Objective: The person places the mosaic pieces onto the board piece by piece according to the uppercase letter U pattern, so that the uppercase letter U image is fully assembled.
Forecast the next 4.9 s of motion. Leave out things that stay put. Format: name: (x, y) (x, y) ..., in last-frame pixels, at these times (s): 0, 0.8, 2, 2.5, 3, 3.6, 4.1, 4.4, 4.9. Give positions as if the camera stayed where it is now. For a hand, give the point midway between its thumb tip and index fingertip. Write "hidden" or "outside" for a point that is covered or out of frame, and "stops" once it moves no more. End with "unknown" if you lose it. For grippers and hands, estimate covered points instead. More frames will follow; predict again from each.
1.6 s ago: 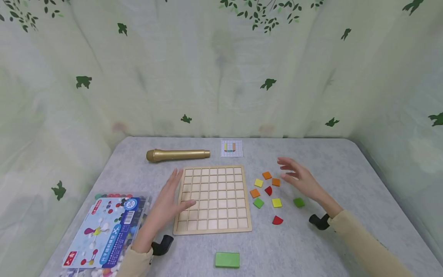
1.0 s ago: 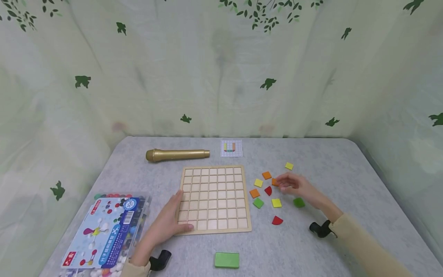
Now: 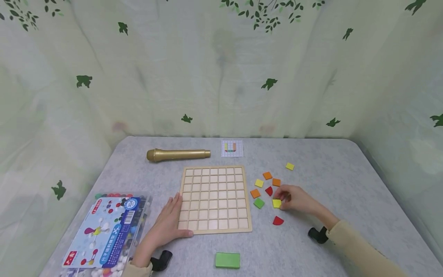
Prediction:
yellow square tile: (277, 203) (276, 202) (230, 184) (209, 178) (198, 179) stops
right hand: (269, 202) (268, 203) (222, 184) (202, 178) (192, 179) (190, 179) (193, 174) (208, 169) (247, 169)

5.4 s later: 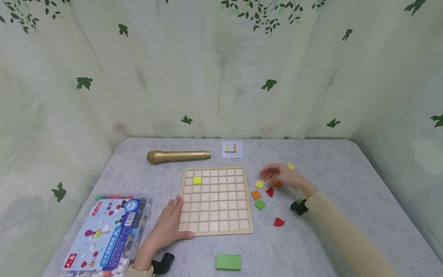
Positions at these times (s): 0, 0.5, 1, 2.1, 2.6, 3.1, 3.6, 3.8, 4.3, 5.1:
yellow square tile: (260, 184) (260, 184) (260, 183) (225, 182) (201, 186) (196, 188) stops
right hand: (256, 178) (253, 182) (252, 183) (219, 179) (197, 183) (192, 185) (192, 185) (193, 184) (222, 171) (278, 160)

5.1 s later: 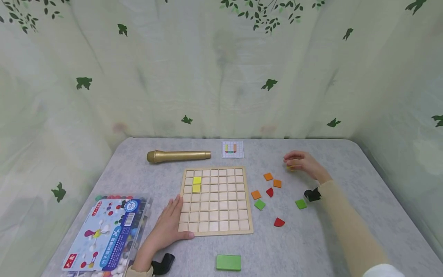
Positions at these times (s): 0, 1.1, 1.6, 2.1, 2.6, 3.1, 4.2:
yellow square tile: (291, 168) (290, 168) (290, 170) (265, 174) (237, 184) (209, 192) (195, 197)
right hand: (278, 160) (283, 167) (283, 168) (259, 170) (231, 180) (204, 188) (191, 193)

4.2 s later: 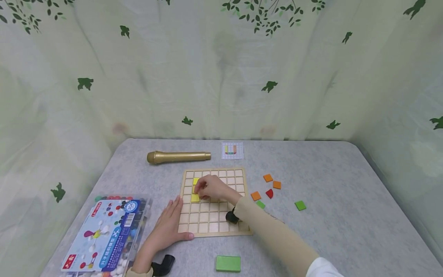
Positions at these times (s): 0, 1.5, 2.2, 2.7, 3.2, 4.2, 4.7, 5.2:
red quarter-circle tile: (269, 193) (269, 193) (271, 192) (263, 192) (242, 195) (197, 206) stops
right hand: (191, 194) (262, 190) (263, 193) (256, 190) (236, 192) (193, 203) stops

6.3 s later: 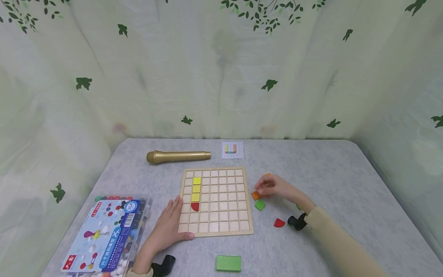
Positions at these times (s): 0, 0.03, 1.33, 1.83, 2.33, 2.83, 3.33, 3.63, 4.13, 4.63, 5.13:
green square tile: (260, 205) (260, 205) (261, 206) (261, 206) (247, 203) (224, 205) (205, 206) stops
right hand: (250, 190) (251, 191) (255, 205) (256, 204) (241, 199) (218, 201) (201, 203) (200, 203) (200, 202) (203, 201) (234, 191)

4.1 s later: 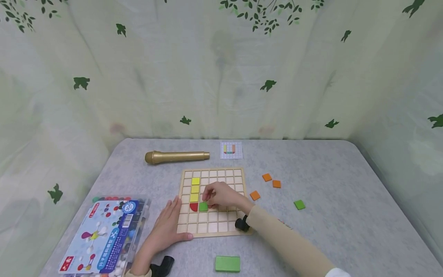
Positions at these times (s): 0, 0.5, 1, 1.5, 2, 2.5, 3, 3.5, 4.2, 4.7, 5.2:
green square tile: (299, 205) (299, 205) (299, 205) (299, 205) (299, 205) (299, 204) (296, 206) (275, 201) (226, 201) (214, 205) (212, 207)
right hand: (199, 203) (202, 201) (232, 192) (272, 190) (294, 195) (293, 202) (289, 203) (268, 197) (220, 197) (207, 201) (206, 202)

